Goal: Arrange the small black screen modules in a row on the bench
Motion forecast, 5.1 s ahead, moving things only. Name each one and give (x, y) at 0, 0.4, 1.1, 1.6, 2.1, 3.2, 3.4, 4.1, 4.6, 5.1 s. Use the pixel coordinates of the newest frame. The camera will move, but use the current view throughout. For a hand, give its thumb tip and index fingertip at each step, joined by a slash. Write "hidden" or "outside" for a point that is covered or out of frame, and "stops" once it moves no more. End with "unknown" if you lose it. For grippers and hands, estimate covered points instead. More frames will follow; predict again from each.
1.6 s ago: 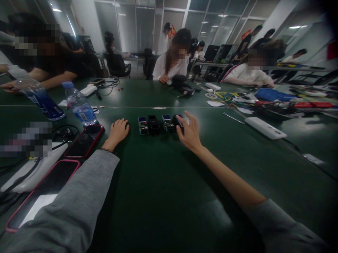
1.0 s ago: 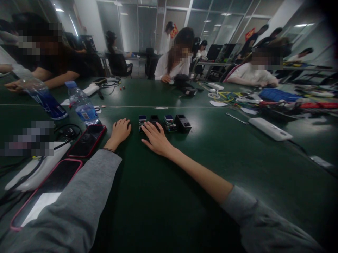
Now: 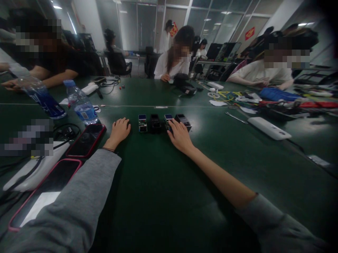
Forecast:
right hand: (168, 129)/(167, 120) (167, 130)/(166, 120) (168, 130)/(165, 122) (179, 124)/(178, 116) (177, 125)/(180, 118) (177, 125)/(180, 117) (178, 123)/(180, 117) (182, 121)/(182, 117) (179, 123)/(181, 117) (177, 129)/(178, 120)

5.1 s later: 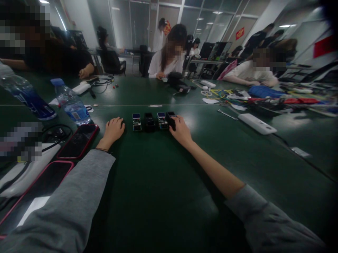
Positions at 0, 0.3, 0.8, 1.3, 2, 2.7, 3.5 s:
black module casing: (171, 120) (173, 119) (174, 120) (175, 120) (237, 141) (284, 165) (284, 165)
right hand: (171, 127)/(172, 118) (174, 122)/(175, 116) (173, 121)/(176, 116) (175, 119)/(179, 116) (235, 147)/(237, 137) (241, 143)/(248, 127) (165, 122)/(165, 115)

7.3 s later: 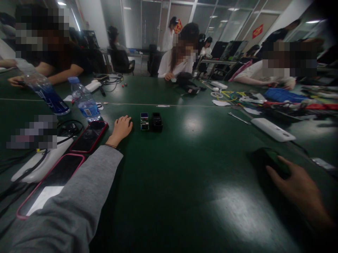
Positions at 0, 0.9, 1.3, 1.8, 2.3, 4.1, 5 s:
black module casing: (157, 122) (157, 122) (157, 122) (155, 123) (161, 123) (293, 168) (293, 168)
circuit board with small screen: hidden (151, 197) (147, 208) stops
black module casing: hidden (154, 198) (149, 208) stops

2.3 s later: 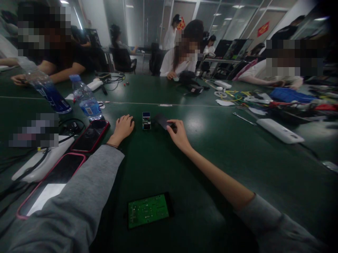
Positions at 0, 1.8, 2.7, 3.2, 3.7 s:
black module casing: (163, 123) (307, 173) stops

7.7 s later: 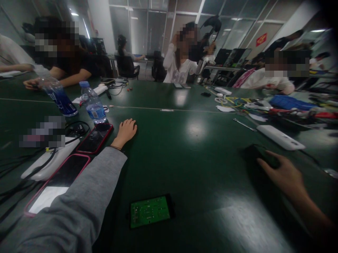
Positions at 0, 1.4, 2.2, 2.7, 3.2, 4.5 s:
circuit board with small screen: hidden (162, 141) (179, 128) (163, 131) hidden hidden
black module casing: hidden (164, 145) (179, 132) (164, 133) (158, 130) (159, 128)

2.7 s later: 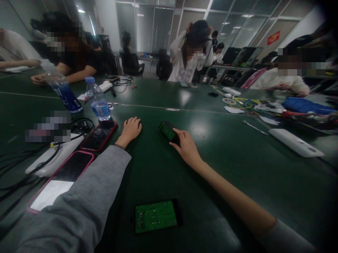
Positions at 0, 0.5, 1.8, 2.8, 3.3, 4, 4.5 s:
black module casing: (170, 134) (163, 130) (164, 128) (174, 127) stops
circuit board with small screen: (155, 216) (155, 216) (155, 216) (155, 216) (160, 202) (199, 128) hidden
black module casing: (157, 216) (157, 216) (157, 216) (157, 216) (162, 202) (198, 130) (195, 128)
right hand: (171, 143)/(173, 130) (167, 137)/(165, 124) (164, 135)/(167, 124) (176, 131)/(174, 124) (164, 222)/(157, 191) (197, 134)/(201, 127) (197, 135)/(199, 123)

